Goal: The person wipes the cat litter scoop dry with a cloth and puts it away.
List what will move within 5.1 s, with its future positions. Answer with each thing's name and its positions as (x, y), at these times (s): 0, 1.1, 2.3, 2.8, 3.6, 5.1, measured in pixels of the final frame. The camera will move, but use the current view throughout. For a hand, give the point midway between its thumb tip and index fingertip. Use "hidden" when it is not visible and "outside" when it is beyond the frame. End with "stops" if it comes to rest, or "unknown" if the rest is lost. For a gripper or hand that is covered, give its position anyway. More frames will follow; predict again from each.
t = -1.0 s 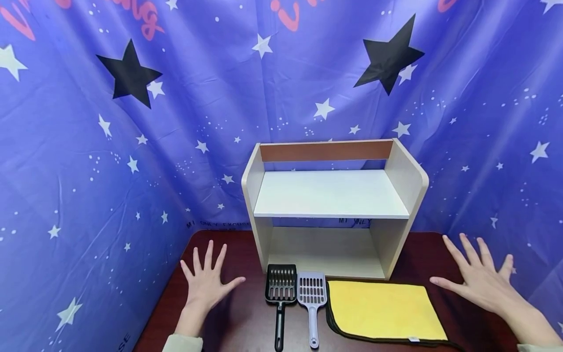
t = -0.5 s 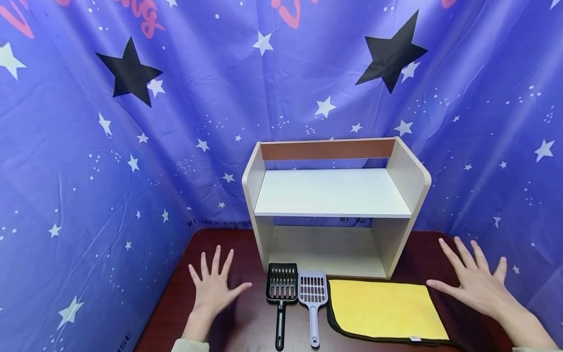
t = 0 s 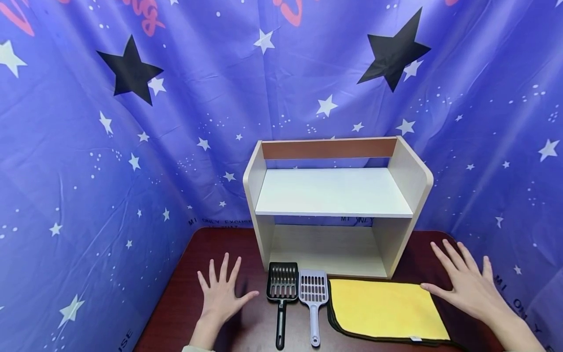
left hand: (251, 277) (275, 296) (310, 313) (316, 313) (321, 323) (321, 325)
right hand: (434, 265) (411, 278) (377, 288) (376, 292) (380, 290) (386, 289)

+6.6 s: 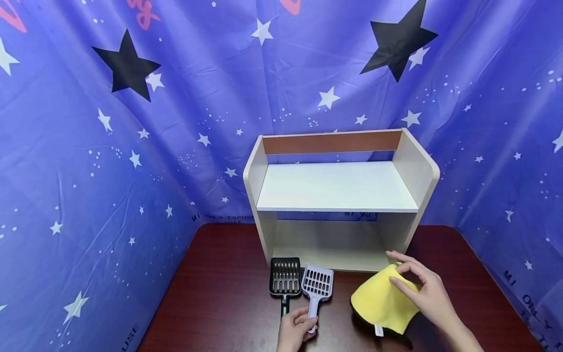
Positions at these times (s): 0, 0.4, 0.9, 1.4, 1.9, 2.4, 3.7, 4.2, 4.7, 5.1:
light purple litter scoop: (316, 291) (315, 286) (314, 276) (316, 272) (322, 272) (325, 272) (330, 276) (330, 276) (327, 275) (322, 269)
yellow cloth with dark edging: (385, 298) (382, 292) (374, 287) (376, 297) (365, 289) (353, 283) (351, 279) (356, 277) (364, 271) (362, 270)
left hand: (319, 317) (311, 310) (304, 298) (302, 294) (304, 293) (309, 292) (317, 295) (314, 296) (310, 296) (304, 289)
right hand: (398, 280) (396, 273) (389, 273) (377, 278) (367, 276) (355, 269) (360, 258) (367, 258) (376, 256) (375, 257)

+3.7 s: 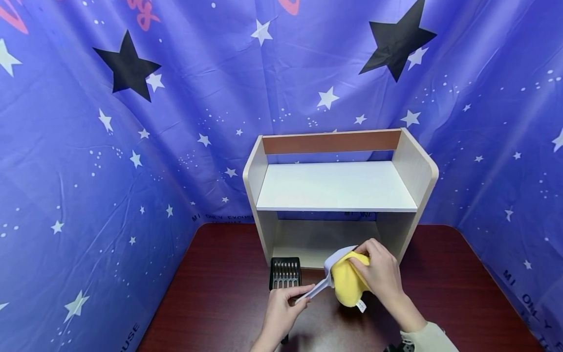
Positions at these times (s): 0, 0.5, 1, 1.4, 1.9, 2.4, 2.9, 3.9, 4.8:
yellow cloth with dark edging: (350, 279) (356, 277) (364, 271) (362, 269) (351, 273) (346, 275) (346, 276) (355, 281) (370, 280)
left hand: (317, 294) (314, 295) (309, 295) (303, 289) (306, 286) (309, 288) (311, 290) (312, 292) (296, 287)
right hand: (359, 258) (366, 257) (375, 255) (374, 257) (362, 259) (354, 262) (352, 261) (364, 261) (383, 259)

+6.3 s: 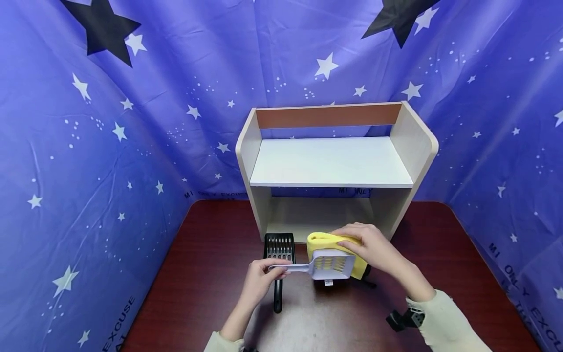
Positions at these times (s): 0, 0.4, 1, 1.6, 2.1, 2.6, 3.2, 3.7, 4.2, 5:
yellow cloth with dark edging: (339, 249) (336, 254) (343, 256) (352, 262) (354, 264) (349, 255) (341, 260) (341, 263) (344, 264) (353, 267)
right hand: (339, 241) (340, 249) (350, 249) (358, 251) (360, 246) (352, 240) (343, 244) (342, 249) (346, 250) (356, 251)

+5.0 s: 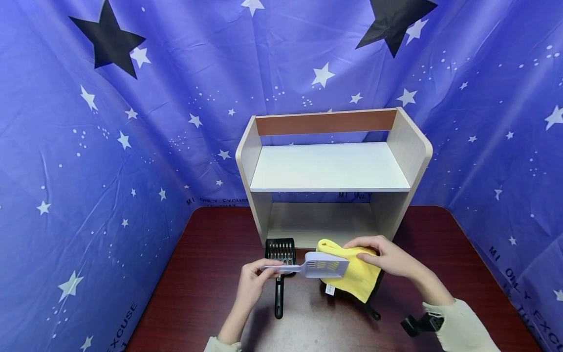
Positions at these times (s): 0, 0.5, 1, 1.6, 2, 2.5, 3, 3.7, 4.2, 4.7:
yellow cloth with dark edging: (352, 270) (357, 271) (359, 271) (351, 263) (344, 261) (339, 264) (344, 267) (352, 270) (356, 272) (359, 274)
right hand: (355, 254) (361, 255) (364, 254) (357, 246) (348, 245) (343, 250) (346, 253) (356, 254) (361, 256) (364, 257)

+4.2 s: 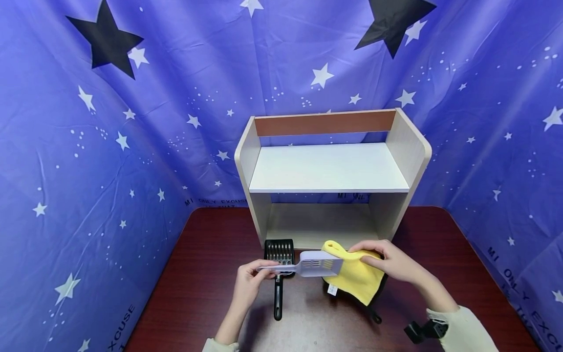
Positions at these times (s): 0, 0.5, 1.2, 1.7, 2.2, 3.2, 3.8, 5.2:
light purple litter scoop: (310, 265) (307, 263) (300, 250) (303, 245) (308, 244) (309, 250) (311, 245) (307, 241)
yellow cloth with dark edging: (355, 273) (358, 275) (360, 274) (352, 264) (349, 256) (346, 242) (335, 246) (324, 267)
left hand: (278, 267) (277, 266) (271, 259) (279, 263) (293, 273) (311, 282) (313, 276) (311, 270)
right hand: (360, 257) (363, 258) (371, 258) (364, 253) (360, 246) (357, 232) (346, 242) (327, 265)

